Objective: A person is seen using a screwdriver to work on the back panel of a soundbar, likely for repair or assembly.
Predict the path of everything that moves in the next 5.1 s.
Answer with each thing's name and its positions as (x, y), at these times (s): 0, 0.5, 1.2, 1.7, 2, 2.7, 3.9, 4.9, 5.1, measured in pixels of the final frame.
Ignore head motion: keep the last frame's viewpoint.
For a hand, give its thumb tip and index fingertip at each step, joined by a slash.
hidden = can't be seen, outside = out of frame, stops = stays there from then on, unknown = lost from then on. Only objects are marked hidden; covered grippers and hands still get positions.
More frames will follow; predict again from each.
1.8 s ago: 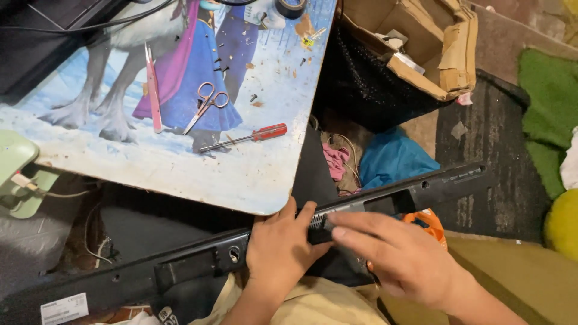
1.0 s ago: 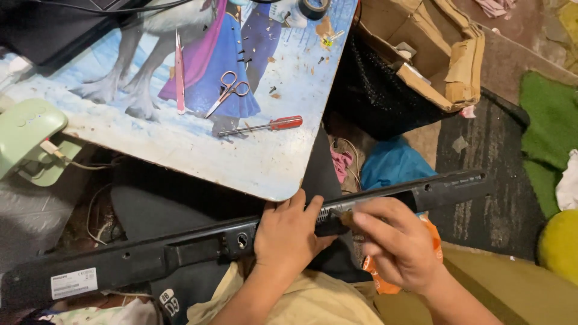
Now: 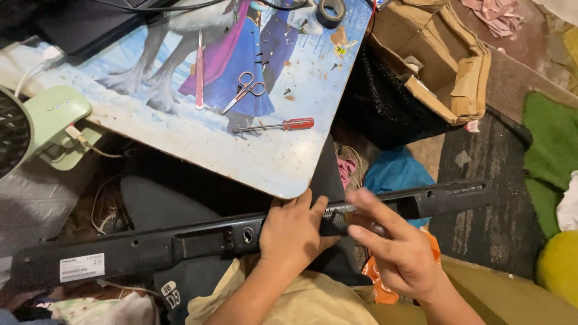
long black soundbar: (257, 233) (268, 230) (266, 230) (261, 230) (258, 232) (272, 227) (258, 235) (257, 242) (257, 242)
left hand: (339, 239)/(322, 199) (336, 238)/(319, 201) (340, 234)/(321, 201) (336, 236)/(319, 199) (337, 236)/(320, 201) (336, 233)/(321, 195) (335, 239)/(325, 196) (329, 216)/(333, 207) (329, 214)/(334, 200)
right hand: (376, 241)/(351, 230) (359, 233)/(364, 210) (371, 236)/(361, 210) (362, 242)/(365, 214) (355, 239)/(362, 212) (376, 237)/(361, 216) (377, 242)/(358, 215) (366, 239)/(380, 239) (365, 217)/(359, 205)

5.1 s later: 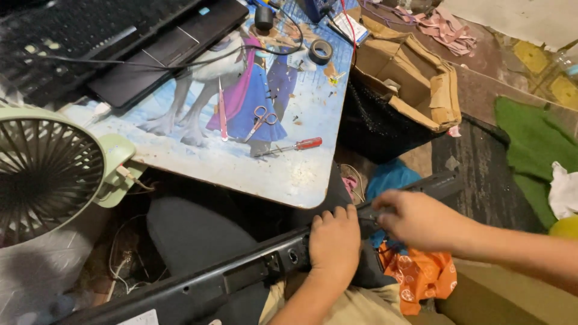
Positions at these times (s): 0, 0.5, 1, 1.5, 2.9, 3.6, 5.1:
long black soundbar: (284, 259) (283, 258) (283, 257) (283, 258) (285, 258) (285, 255) (307, 249)
large amber-handled screwdriver: (377, 220) (378, 222) (378, 223) (375, 223) hidden (413, 220) (382, 242)
left hand: (347, 223)/(349, 210) (348, 223)/(347, 213) (347, 222)/(348, 211) (352, 230)/(348, 212) (349, 225)/(348, 212) (364, 247)/(345, 208) (305, 268)/(280, 234)
right hand: (382, 217)/(374, 210) (386, 224)/(379, 225) (381, 236)/(386, 215) (401, 237)/(369, 208) (395, 234)/(383, 232) (447, 246)/(441, 241) (381, 244)/(367, 208)

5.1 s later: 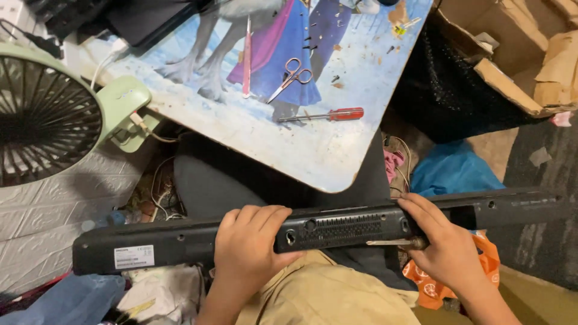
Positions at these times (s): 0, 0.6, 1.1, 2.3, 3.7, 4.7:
long black soundbar: (318, 231) (317, 230) (321, 232) (320, 215) (311, 211) (298, 212)
large amber-handled screwdriver: (408, 242) (400, 244) (364, 246) (425, 213) (345, 38) (347, 40)
left hand: (309, 253)/(288, 212) (300, 263)/(281, 206) (320, 252)/(314, 211) (335, 236)/(310, 202) (354, 225)/(339, 178) (339, 227)/(318, 198)
right hand: (407, 243)/(400, 201) (400, 247)/(393, 202) (373, 247)/(363, 202) (399, 220)/(407, 189) (354, 45)/(349, 31) (376, 100)/(369, 104)

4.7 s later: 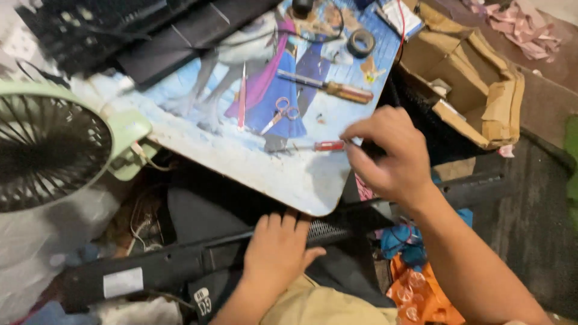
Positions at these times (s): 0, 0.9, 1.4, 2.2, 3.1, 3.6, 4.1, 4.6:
long black soundbar: (284, 240) (293, 234) (289, 236) (292, 234) (294, 235) (292, 231) (295, 230) (297, 232)
small red-handled screwdriver: (311, 147) (311, 147) (311, 147) (311, 147) (327, 146) (376, 227) (340, 232) (352, 219)
left hand: (323, 254)/(303, 225) (317, 238)/(292, 224) (318, 238)/(294, 221) (316, 239)/(299, 226) (318, 235)/(322, 212) (315, 229)/(308, 227) (315, 229)/(300, 237) (327, 234)/(328, 212)
right hand: (352, 140)/(347, 142) (336, 235)/(335, 233) (335, 234)/(335, 233) (364, 221)/(360, 221) (348, 150)/(344, 144) (373, 255)/(367, 244) (339, 244)/(341, 242) (342, 239)/(343, 232)

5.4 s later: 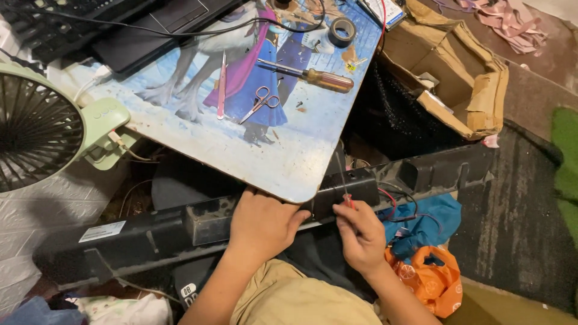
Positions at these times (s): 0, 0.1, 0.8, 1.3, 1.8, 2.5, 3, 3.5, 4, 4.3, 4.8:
long black soundbar: (278, 213) (278, 213) (283, 211) (287, 210) stops
small red-handled screwdriver: (346, 190) (353, 191) (331, 186) (331, 189) (329, 190) (331, 188) (338, 195) (369, 194) (352, 238) (351, 235) (375, 198)
left hand: (305, 212)/(298, 201) (305, 213)/(297, 200) (305, 223)/(303, 192) (312, 226)/(311, 195) (315, 226)/(313, 193) (313, 226)/(313, 191) (317, 225)/(313, 187) (322, 220)/(314, 188) (322, 218)/(312, 189) (315, 215)/(311, 190) (320, 223)/(318, 183)
right hand: (342, 218)/(335, 209) (352, 220)/(347, 213) (335, 173)/(330, 176) (333, 181)/(327, 179) (328, 176)/(323, 178) (332, 177)/(327, 178) (343, 191)/(335, 187) (371, 193)/(357, 201) (346, 240)/(350, 246) (346, 236)/(348, 241) (379, 191)/(368, 194)

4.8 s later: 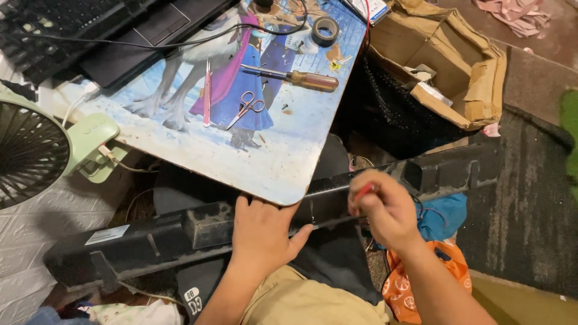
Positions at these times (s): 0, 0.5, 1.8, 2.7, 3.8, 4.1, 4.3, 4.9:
small red-handled screwdriver: (359, 198) (321, 190) (318, 188) (319, 185) (318, 191) (314, 192) (303, 173) (273, 122)
left hand: (310, 225)/(306, 185) (313, 234)/(303, 188) (314, 234)/(303, 188) (315, 234)/(302, 185) (311, 237)/(305, 188) (310, 237)/(303, 193) (311, 236)/(298, 204) (318, 235)/(302, 189)
right hand: (363, 191)/(353, 194) (322, 176)/(317, 179) (316, 176)/(311, 163) (311, 172)/(311, 157) (314, 186)/(309, 165) (311, 193)/(306, 175) (315, 191)/(299, 176) (284, 126)/(288, 122)

